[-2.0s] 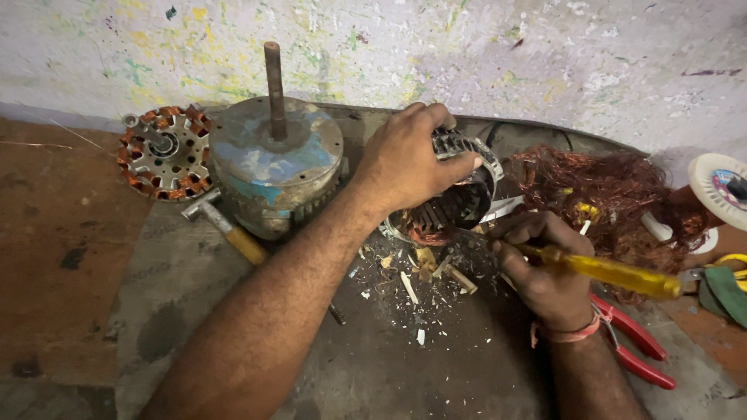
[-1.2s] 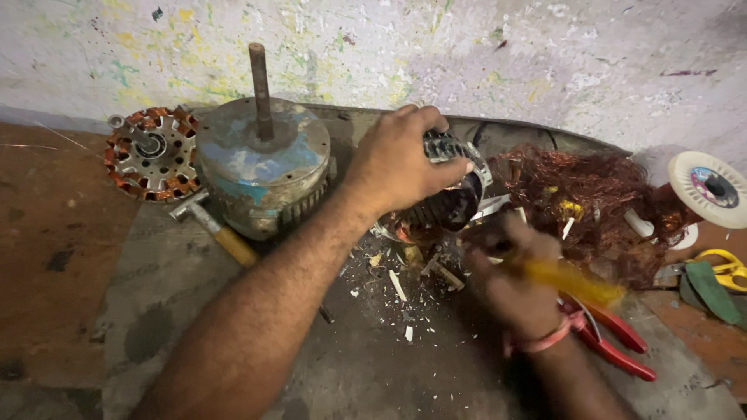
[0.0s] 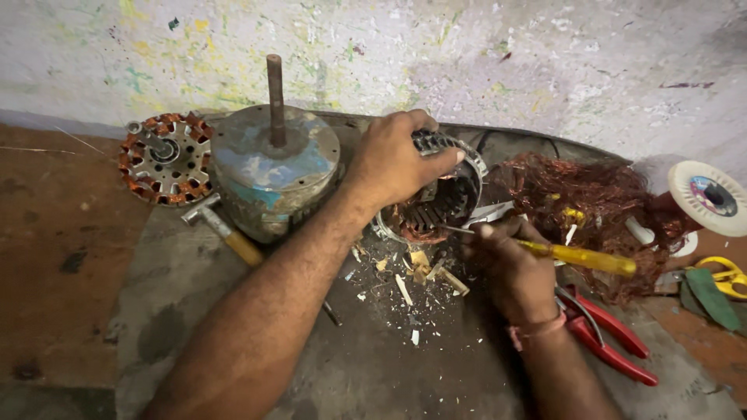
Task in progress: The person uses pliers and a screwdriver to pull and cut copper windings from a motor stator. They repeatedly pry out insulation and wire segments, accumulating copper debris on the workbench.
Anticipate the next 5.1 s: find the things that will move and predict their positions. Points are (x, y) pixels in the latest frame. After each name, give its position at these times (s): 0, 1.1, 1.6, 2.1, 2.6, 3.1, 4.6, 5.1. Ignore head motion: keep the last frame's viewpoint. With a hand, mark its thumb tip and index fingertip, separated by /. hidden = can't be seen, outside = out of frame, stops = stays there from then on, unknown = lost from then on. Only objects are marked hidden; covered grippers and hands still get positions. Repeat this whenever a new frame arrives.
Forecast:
yellow-handled screwdriver: (544, 250) (532, 254) (542, 261) (532, 250) (515, 232) (454, 269) stops
blue-handled pliers: (566, 299) (566, 299) (566, 299) (566, 299) (566, 299) (532, 285) (484, 283) (471, 287)
left hand: (460, 159)/(432, 130) (457, 156)/(435, 131) (453, 153)/(428, 128) (457, 159)/(435, 134) (462, 162)/(437, 134) (463, 165)/(441, 136) (467, 173)/(447, 139) (466, 176)/(449, 141)
right hand: (491, 232)/(496, 241) (496, 225)/(486, 231) (498, 229)/(496, 239) (504, 220)/(488, 226) (483, 234)/(499, 223) (523, 304)/(553, 271) (500, 274)/(492, 286) (501, 281)/(486, 302)

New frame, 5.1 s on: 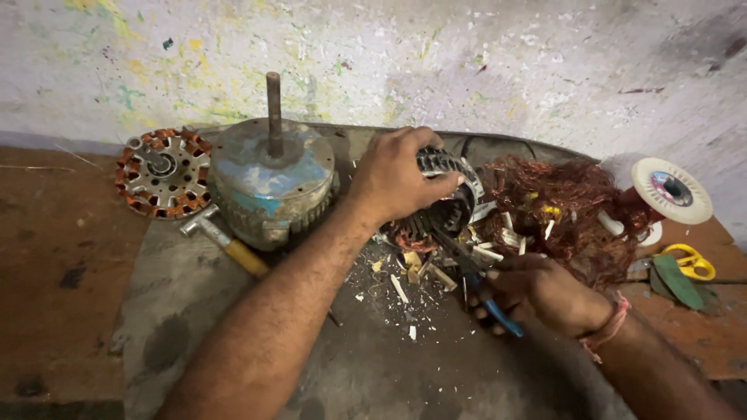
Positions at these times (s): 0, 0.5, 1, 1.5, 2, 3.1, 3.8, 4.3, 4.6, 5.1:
blue-handled pliers: (473, 278) (470, 273) (460, 278) (449, 250) (457, 276) (458, 261) (432, 248) (436, 258) (438, 257) (468, 267)
left hand: (456, 176)/(438, 144) (454, 174)/(436, 142) (451, 166)/(428, 137) (458, 180)/(433, 136) (459, 176)/(438, 145) (458, 176)/(437, 141) (464, 193)/(448, 151) stops
right hand: (494, 273)/(480, 294) (493, 272)/(473, 290) (488, 274)/(473, 295) (457, 290)/(468, 264) (465, 279)/(453, 277) (459, 290)/(460, 277) (435, 286)/(439, 259) (443, 250)/(425, 251) (463, 275)/(439, 274) (482, 298)/(481, 273)

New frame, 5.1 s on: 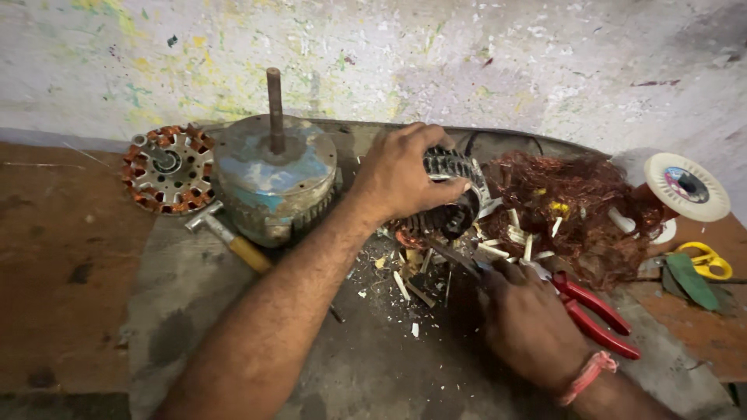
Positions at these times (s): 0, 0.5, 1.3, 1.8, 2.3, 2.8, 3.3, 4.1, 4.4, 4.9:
motor stator with ribbed metal housing: (441, 196) (440, 193) (439, 192) (441, 190) (441, 190) (442, 191) (441, 194) (442, 196) (453, 178) (454, 191)
yellow-handled screwdriver: (452, 262) (452, 262) (452, 262) (452, 262) (452, 262) (452, 262) (468, 237) (516, 203) (563, 203) (585, 234)
blue-handled pliers: (469, 266) (464, 285) (498, 278) (529, 288) stops
left hand: (466, 188)/(447, 146) (465, 179)/(447, 138) (459, 171)/(440, 140) (461, 175)/(440, 138) (461, 175)/(440, 139) (460, 174)/(443, 139) (461, 186)/(441, 139) (461, 214)/(455, 159) (465, 184)/(446, 131) (457, 203)/(445, 160)
right hand: (485, 297)/(485, 272) (477, 292)/(461, 296) (486, 293)/(506, 268) (410, 262)/(409, 233) (450, 276)/(423, 231) (471, 250)/(486, 247) (456, 255)/(483, 237) (502, 222)/(493, 223) (546, 220)/(528, 227) (517, 233)/(519, 232)

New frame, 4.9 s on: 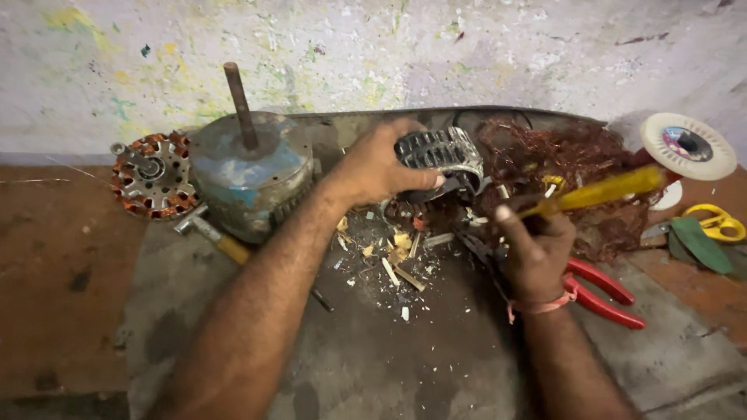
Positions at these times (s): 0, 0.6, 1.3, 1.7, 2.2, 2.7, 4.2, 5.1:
yellow-handled screwdriver: (558, 204) (452, 307) (475, 219) (474, 236) stops
blue-handled pliers: (488, 261) (488, 261) (488, 261) (469, 290) (519, 259) (457, 290) (446, 256) (456, 248)
left hand: (438, 186)/(428, 144) (426, 180)/(405, 129) stops
right hand: (501, 211)/(504, 209) (438, 266)/(439, 262) (492, 216)/(511, 199) (496, 292)/(514, 273) (558, 243)/(544, 236) (502, 290)/(505, 275) (482, 258)/(474, 236) (475, 267)/(490, 244)

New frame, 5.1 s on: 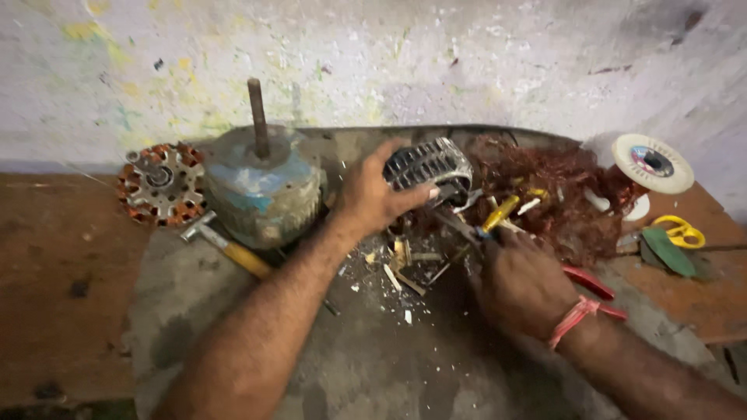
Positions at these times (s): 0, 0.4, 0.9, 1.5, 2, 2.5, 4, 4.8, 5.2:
blue-handled pliers: (479, 238) (462, 256) (460, 256) (467, 249) (460, 257) (472, 251) (458, 241) (453, 256) (509, 240)
left hand: (432, 191)/(405, 143) (435, 193)/(409, 145) (433, 194)/(406, 145) (435, 195)/(406, 144) (433, 193)/(406, 145) (432, 194)/(406, 143) (427, 199)/(399, 147) (426, 199)/(399, 148) (435, 192)/(403, 161)
right hand: (472, 270)/(485, 248) (467, 282)/(478, 274) (461, 274)/(475, 276) (483, 295)/(478, 253) (465, 282)/(468, 258) (478, 266)/(482, 261) (466, 272)/(474, 256) (456, 276)/(465, 275) (501, 263)/(511, 268)

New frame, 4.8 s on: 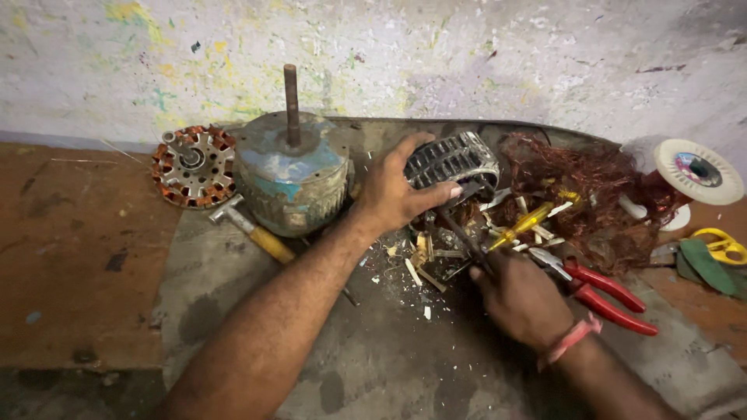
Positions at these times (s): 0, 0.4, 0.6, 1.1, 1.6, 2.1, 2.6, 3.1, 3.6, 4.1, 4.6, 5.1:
motor stator with ribbed metal housing: (451, 176) (449, 176) (438, 176) (445, 187) (449, 209) (421, 196) (427, 219) (441, 219) (446, 222) (441, 222) stops
blue-handled pliers: (476, 253) (536, 242) (526, 241) (522, 244) (527, 243) (521, 244) (552, 263) (446, 285) (433, 280) (446, 260) (470, 284) (454, 287)
left hand: (453, 193)/(429, 139) (465, 187)/(432, 154) (477, 185)/(410, 126) (495, 179)/(460, 117) (495, 218)/(423, 176) (473, 178)/(426, 137) (486, 209)/(444, 182) (501, 223)/(447, 182) stops
right hand: (478, 274)/(487, 274) (526, 264)/(537, 270) (522, 267)/(531, 268) (520, 267)/(527, 266) (524, 264)/(531, 260) (517, 263)/(526, 257) (529, 294)/(525, 286) (479, 287)/(444, 295) (463, 273)/(449, 275) (449, 305)/(454, 272) (492, 291)/(462, 289) (494, 302)/(450, 302)

